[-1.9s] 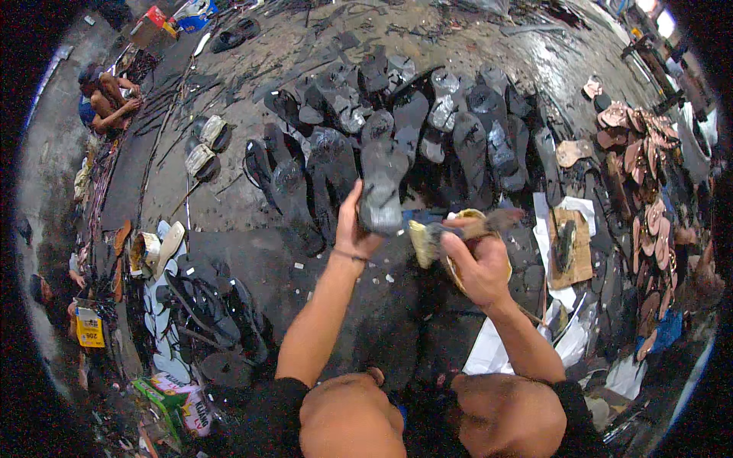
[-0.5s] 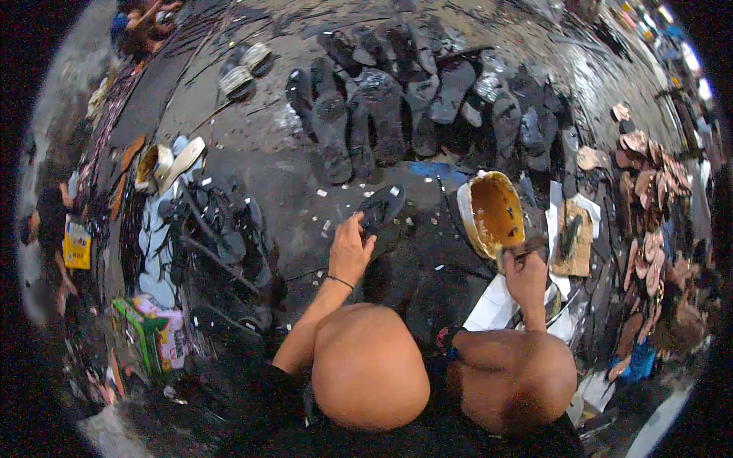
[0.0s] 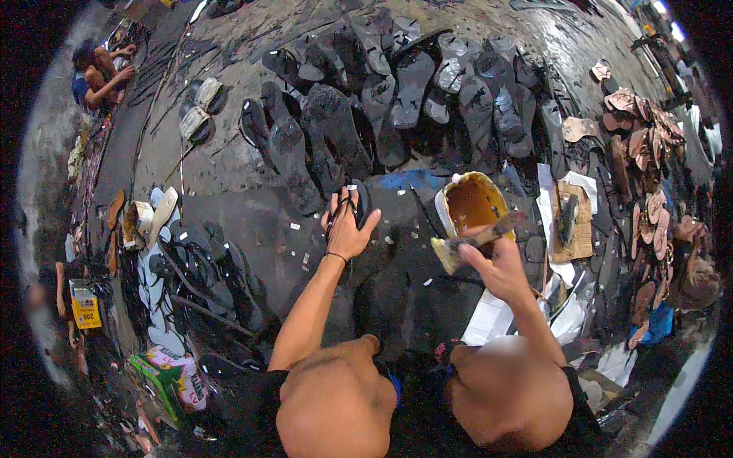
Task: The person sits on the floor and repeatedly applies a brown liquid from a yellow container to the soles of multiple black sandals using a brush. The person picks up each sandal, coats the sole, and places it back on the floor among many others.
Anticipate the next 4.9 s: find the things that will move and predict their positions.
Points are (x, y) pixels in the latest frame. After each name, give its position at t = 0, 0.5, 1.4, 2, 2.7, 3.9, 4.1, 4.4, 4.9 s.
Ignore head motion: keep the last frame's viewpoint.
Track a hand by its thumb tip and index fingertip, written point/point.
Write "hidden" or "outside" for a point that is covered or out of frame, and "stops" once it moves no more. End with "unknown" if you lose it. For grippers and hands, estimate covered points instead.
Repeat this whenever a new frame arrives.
wooden-handled brush: (475, 239) (416, 214) (397, 227) (401, 230) (477, 209) (508, 249) (512, 289) (512, 248) (478, 188)
black sandal: (347, 213) (376, 219) (352, 195) (338, 178) (415, 165) hidden hidden hidden hidden
black sandal: hidden hidden hidden hidden hidden (340, 265) (382, 281) (388, 273) (385, 241)
left hand: (375, 214)/(351, 193) (354, 206)/(376, 200) (330, 204)/(374, 212) (304, 177)/(355, 182) (395, 150)/(427, 157) (305, 301)/(297, 289) (354, 294)/(342, 276) (415, 288)/(410, 262) (373, 221)/(391, 221)
right hand: (463, 250)/(465, 239) (399, 228)/(400, 212) (383, 244)/(385, 227) (382, 244)/(385, 231) (467, 213)/(467, 205) (496, 254)/(508, 251) (506, 292)/(512, 287) (498, 255)/(495, 245) (447, 202)/(452, 184)

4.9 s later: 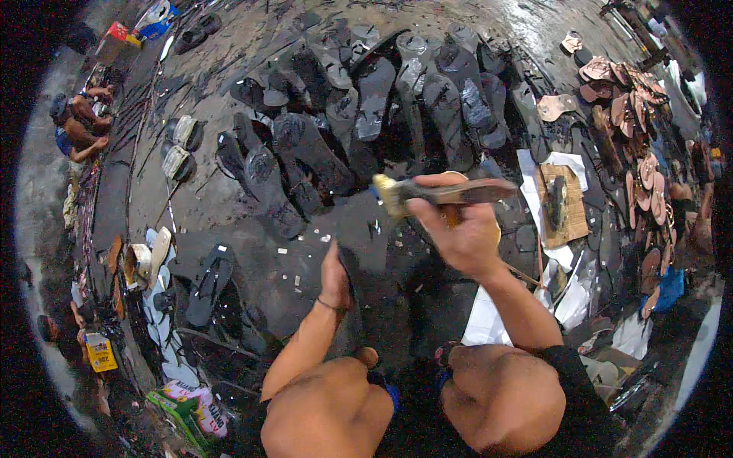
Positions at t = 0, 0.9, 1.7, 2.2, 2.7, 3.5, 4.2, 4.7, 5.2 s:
wooden-handled brush: (441, 194) (436, 188) (380, 234) (397, 193) (432, 218) (499, 243) (380, 240) (372, 241) (424, 196)
black sandal: (364, 258) (352, 292) (317, 193) (325, 199) (252, 111) (252, 117) stops
black sandal: (211, 286) (211, 286) (211, 286) (211, 286) (211, 286) (348, 293) (359, 256) (349, 252) (331, 207)
left hand: (350, 239)/(370, 235) (315, 276)/(353, 269) (285, 199)/(334, 189) (295, 197)/(335, 188) (215, 158)/(235, 153) (370, 306)/(360, 285) (330, 235)/(354, 226) (325, 236)/(344, 228) (292, 199)/(340, 192)
right hand: (411, 213)/(414, 194) (425, 188)/(415, 181) (363, 247)/(366, 234) (376, 211)/(382, 200) (416, 229)/(418, 217) (485, 260)/(500, 253) (372, 244)/(372, 229) (359, 257)/(352, 248) (402, 205)/(408, 196)

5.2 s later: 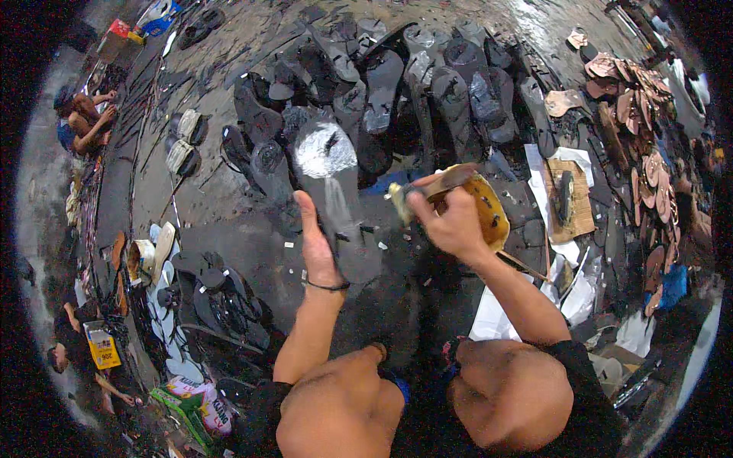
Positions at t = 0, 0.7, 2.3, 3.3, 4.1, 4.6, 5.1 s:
wooden-handled brush: (431, 189) (376, 235) (515, 230) (399, 194) (400, 221) (420, 185) (414, 190)
black sandal: hidden hidden (215, 343) (372, 245) (361, 279) (324, 195) (328, 189)
left hand: (296, 193)/(345, 186) (314, 195)/(353, 194) (223, 349)/(217, 349) (342, 219)/(365, 209) (325, 248)/(362, 239) (293, 197)/(338, 194) (281, 192)/(325, 180)
right hand: (409, 198)/(415, 189) (361, 257)/(361, 241) (507, 239)/(517, 233) (392, 206)/(397, 188) (401, 215)/(395, 210) (389, 214)/(396, 203) (395, 206)/(401, 194)

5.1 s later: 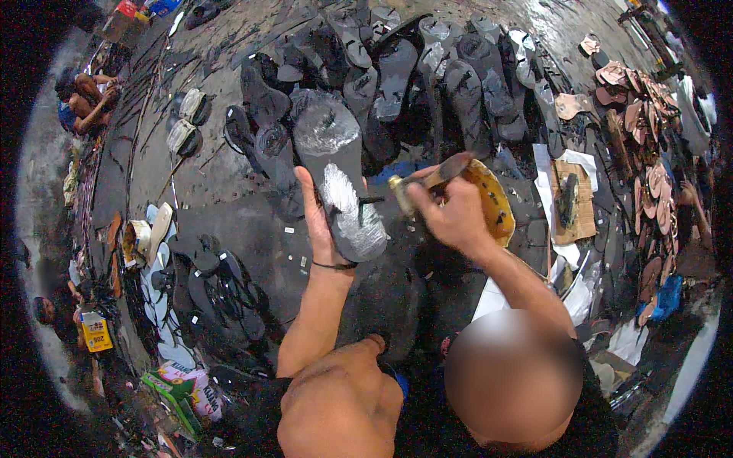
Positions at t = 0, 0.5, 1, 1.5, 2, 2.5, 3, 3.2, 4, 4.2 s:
wooden-handled brush: (429, 181) (380, 230) (500, 196) (512, 215) (503, 261) (419, 173) (435, 177) (441, 183) (385, 204) (400, 212)
black sandal: (338, 174) (360, 188) (339, 143) (321, 102) (304, 67) stops
black sandal: hidden hidden hidden (218, 311) (344, 271) (375, 235) (381, 213) (371, 273) (349, 152) (332, 160)
left hand: (291, 173)/(338, 165) (330, 169)/(360, 169) (289, 175)/(293, 167) (241, 298)/(228, 297) (378, 284)/(367, 260) (342, 209)/(366, 201) (341, 211)/(361, 201) (334, 252)/(372, 251) (322, 170)/(375, 170) (306, 167)/(359, 174)
right hand: (409, 196)/(416, 185) (374, 228)/(375, 211) (481, 201)/(492, 189) (498, 229)/(507, 222) (497, 261)/(507, 257) (389, 204)/(392, 187) (407, 186)/(406, 180) (425, 194)/(414, 191) (366, 236)/(369, 214) (387, 216)/(391, 200)

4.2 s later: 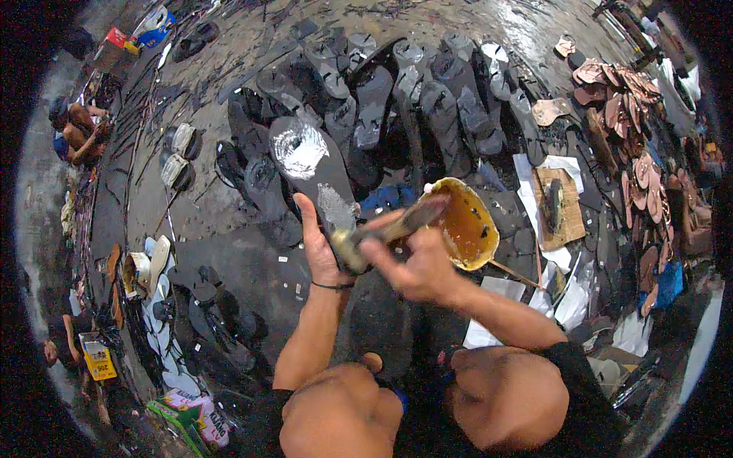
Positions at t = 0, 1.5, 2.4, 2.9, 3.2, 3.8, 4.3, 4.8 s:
wooden-handled brush: (387, 232) (507, 255) (421, 186) (445, 186) (383, 238) (421, 200) (434, 218) (504, 219)
black sandal: (317, 189) hidden (371, 109) stops
black sandal: hidden (346, 302) (375, 248) (352, 292) (344, 214) (326, 201) (243, 211) (223, 225)
left hand: (297, 195)/(346, 199) (332, 324)/(324, 307) (348, 231)/(364, 219) (322, 272)/(357, 266) (305, 219)/(353, 213) (289, 200)/(336, 194) (220, 223)/(240, 210) (228, 309)/(218, 304)
right hand: (375, 237)/(378, 221) (502, 260)/(512, 255) (387, 217)/(391, 199) (427, 195)/(418, 196) (366, 256)/(367, 243) (399, 214)/(403, 206) (428, 222)/(427, 214) (494, 223)/(499, 217)

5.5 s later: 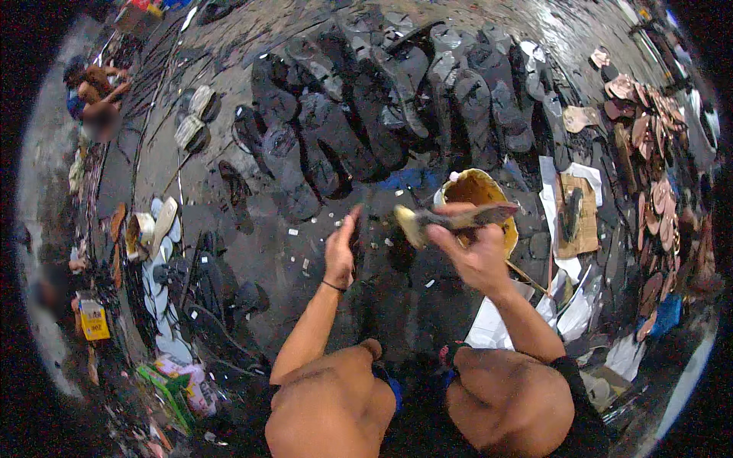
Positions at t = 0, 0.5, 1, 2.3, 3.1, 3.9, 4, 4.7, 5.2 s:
wooden-handled brush: (452, 221) (433, 178) (463, 183) (425, 129) (470, 214) (528, 244) (515, 256) (466, 191) (419, 221)
black sandal: (369, 250) (375, 227) (357, 278) (366, 198) (250, 180) stops
black sandal: hidden hidden hidden hidden (212, 285) (312, 248) (378, 275) (416, 270) (380, 231)
left hand: (353, 228)/(359, 211) (351, 209)/(366, 202) (329, 253)/(360, 250) (339, 200)/(392, 199) (267, 249)/(267, 250) (297, 304)/(289, 273) (353, 308)/(352, 277) (436, 300)/(448, 277) (353, 211)/(379, 205)
right hand: (430, 232)/(433, 215) (401, 197)/(406, 179) (440, 192)/(432, 187) (415, 144)/(421, 135) (454, 222)/(458, 214) (509, 256)/(521, 250) (502, 265)/(515, 257) (450, 202)/(451, 184) (410, 219)/(411, 207)

